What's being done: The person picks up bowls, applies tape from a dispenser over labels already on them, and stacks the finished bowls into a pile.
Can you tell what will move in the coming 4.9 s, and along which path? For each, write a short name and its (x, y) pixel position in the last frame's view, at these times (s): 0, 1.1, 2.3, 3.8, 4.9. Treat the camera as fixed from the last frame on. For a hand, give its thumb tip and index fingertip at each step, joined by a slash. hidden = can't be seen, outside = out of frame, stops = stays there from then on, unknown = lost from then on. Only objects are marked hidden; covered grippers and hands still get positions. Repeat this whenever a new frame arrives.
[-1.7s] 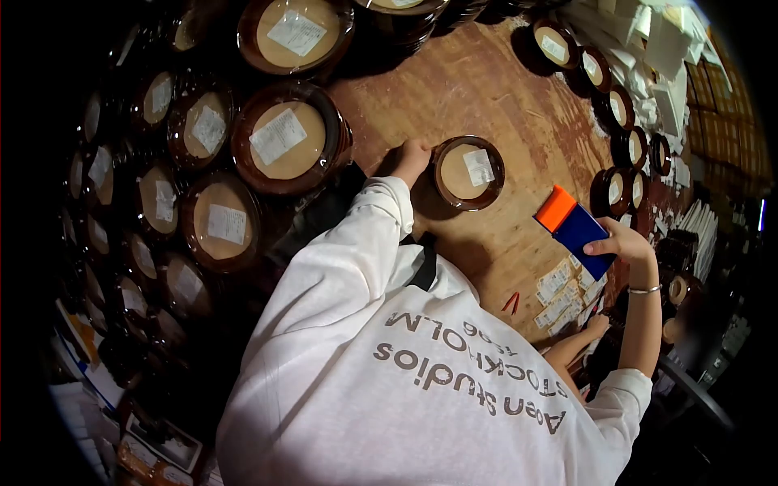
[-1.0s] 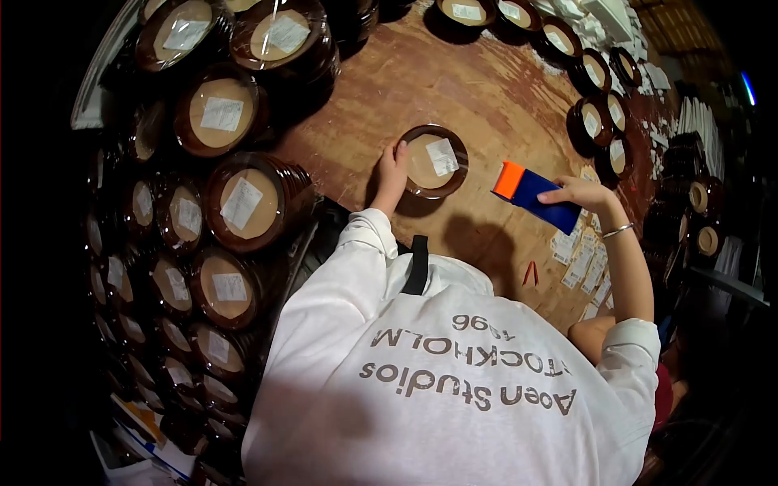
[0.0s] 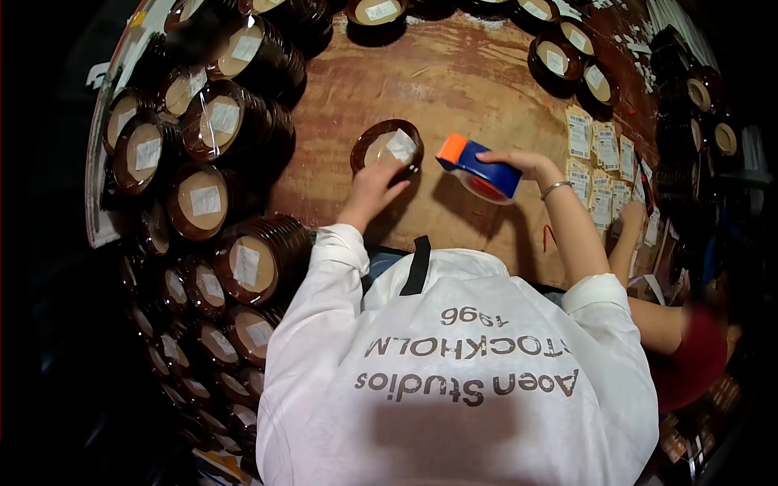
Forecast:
blue and orange tape dispenser: (479, 169) (452, 185) (425, 134) (388, 133) (413, 135)
labeled stack of brown bowls: (388, 151) (355, 114) (369, 90) (385, 152) (418, 153)
left hand: (406, 183)/(402, 163) (334, 97)/(337, 99) (344, 108)/(347, 67) (377, 129)/(370, 128) (402, 132)/(393, 133)
right hand: (479, 157)/(479, 170) (458, 169)/(445, 185) (429, 116)/(417, 131) (405, 101)/(391, 116) (431, 100)/(417, 115)

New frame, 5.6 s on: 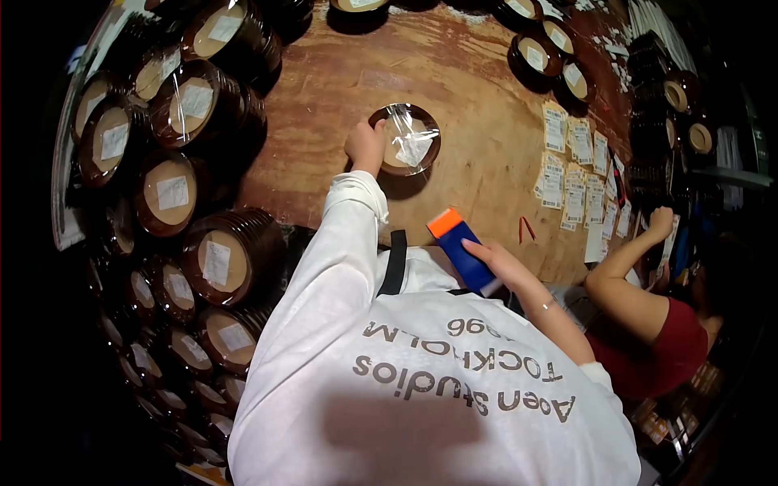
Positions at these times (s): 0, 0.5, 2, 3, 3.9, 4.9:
blue and orange tape dispenser: (464, 252) (438, 218) (478, 188) stops
labeled stack of brown bowls: (404, 139) (408, 139) (415, 136) (394, 125) (271, 215) (140, 350)
left hand: (383, 122)/(371, 126) (421, 151)/(405, 116) (416, 164)/(409, 118) (366, 147)/(355, 134) (255, 403)/(120, 360) (154, 390)/(160, 368)
right hand: (468, 243)/(463, 264) (431, 194)/(429, 214) (457, 194)/(478, 192) (424, 140)/(414, 130) (273, 172)/(226, 189) (116, 312)/(125, 313)

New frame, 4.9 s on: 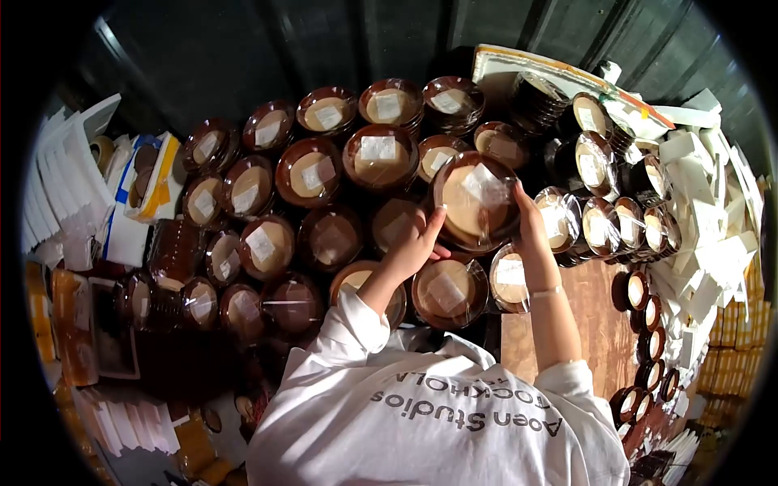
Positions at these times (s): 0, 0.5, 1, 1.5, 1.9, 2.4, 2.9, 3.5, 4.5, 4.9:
blue and orange tape dispenser: (558, 415) (558, 415) (558, 415) (558, 415) (558, 415) (558, 415) (558, 415) (558, 415) (560, 417) (604, 421)
labeled stack of brown bowls: (477, 200) (452, 151) (440, 146) (467, 153) stops
labeled stack of brown bowls: (626, 403) (626, 403) (626, 403) (626, 403) (626, 403) (626, 403) (589, 352) (556, 357) stops
left hand: (442, 212)/(435, 211) (465, 248)/(465, 235) (496, 259)/(494, 250) (570, 317)/(563, 313) (579, 381)/(574, 374) (570, 380)/(565, 372) (569, 345)/(566, 333) (562, 329)/(554, 335) (565, 337)/(556, 333) (604, 414)/(618, 391)
right hand: (520, 185)/(501, 184) (489, 138)/(475, 148) (472, 145)/(468, 153) (613, 318)/(600, 307) (621, 406)/(606, 397) (620, 402)/(615, 401) (583, 363)/(579, 360) (559, 367)/(554, 367) (557, 415)/(556, 417) (599, 443)/(592, 428)

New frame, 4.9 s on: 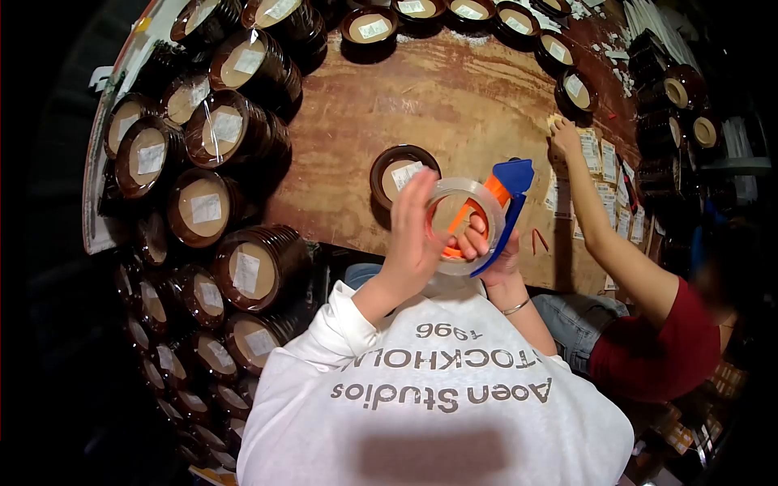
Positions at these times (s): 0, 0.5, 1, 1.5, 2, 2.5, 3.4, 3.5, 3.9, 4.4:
blue and orange tape dispenser: (479, 219) (476, 255) (440, 253) (437, 250) (505, 261) (470, 145) (470, 148) (471, 148) (477, 152) (481, 152)
left hand: (453, 230)/(431, 178) (414, 220)/(427, 186) (428, 234)/(424, 213) (423, 203)/(422, 204) (216, 139)/(225, 138) (334, 196)/(340, 200) (371, 190)/(367, 193) (370, 191)/(363, 191) (364, 190)/(368, 188) (415, 213)/(400, 191)
right hand: (524, 233)/(487, 231) (496, 302)/(460, 273) (451, 299)/(436, 265) (452, 292)/(440, 258) (530, 293)/(510, 267) (483, 152)/(495, 132) (477, 158)/(491, 143) (477, 158)/(491, 145) (481, 160)/(497, 150) (482, 159)/(497, 150)

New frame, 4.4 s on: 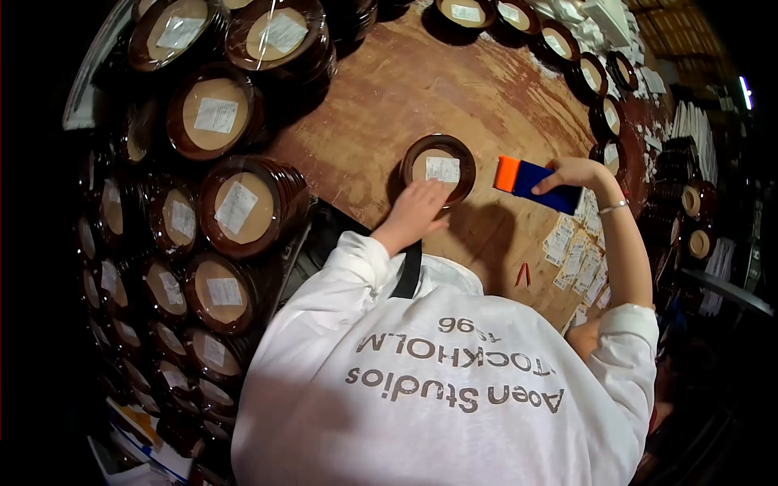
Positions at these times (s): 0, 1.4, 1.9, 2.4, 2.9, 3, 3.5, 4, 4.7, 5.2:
blue and orange tape dispenser: (536, 185) (511, 239) (502, 194) (523, 226) (520, 265) (525, 257) (528, 219) (531, 235) (500, 223) (504, 261)
labeled stack of brown bowls: (439, 170) (451, 168) (428, 163) (428, 163) (433, 154) (421, 146) (421, 144) (433, 159) (430, 175) (430, 175)
left hand: (442, 211)/(437, 182) (440, 217)/(461, 209) (448, 210)/(462, 196) (450, 202)/(458, 185) (463, 145)/(451, 142) (453, 124)/(442, 132) (430, 115)/(426, 125) (465, 136)/(454, 146) (492, 177)/(492, 176) (376, 96)/(378, 102)
right hand: (537, 192)/(546, 188) (505, 226)/(507, 235) (468, 208)/(474, 198) (517, 222)/(526, 230) (524, 263)/(515, 271) (529, 254)/(520, 264) (533, 220)/(520, 222) (524, 251)/(522, 234) (501, 249)/(492, 225) (515, 288)/(504, 261)

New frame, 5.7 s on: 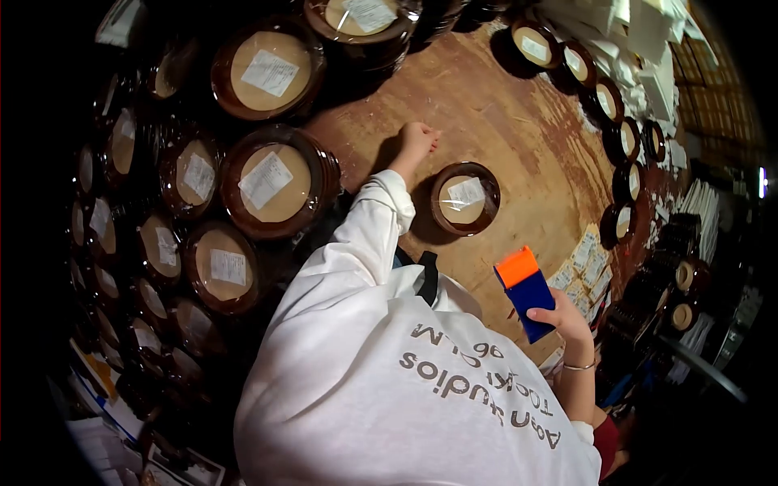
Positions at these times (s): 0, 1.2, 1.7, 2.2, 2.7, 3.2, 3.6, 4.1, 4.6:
blue and orange tape dispenser: (528, 293) (517, 290) (512, 277) (527, 240) (498, 234) (496, 199) (502, 200) (531, 216) (510, 258)
labeled stack of brown bowls: (464, 198) (468, 201) (470, 202) (498, 181) (510, 151) (479, 134) (509, 135) (510, 159) (482, 151)
left hand: (440, 134)/(436, 141) (445, 167)/(444, 168) (449, 230)/(461, 220) (485, 196)/(479, 183) (507, 123)/(498, 131) (446, 108)/(449, 93) (463, 117)/(505, 118) (480, 149)/(505, 133) (465, 136)/(456, 143)
right hand: (530, 314)/(524, 298) (519, 301)/(513, 299) (515, 285)/(508, 283) (538, 243)/(522, 244) (514, 229)/(497, 229) (515, 187)/(498, 192) (520, 187)/(503, 190) (553, 210)/(537, 206) (519, 257)/(499, 261)

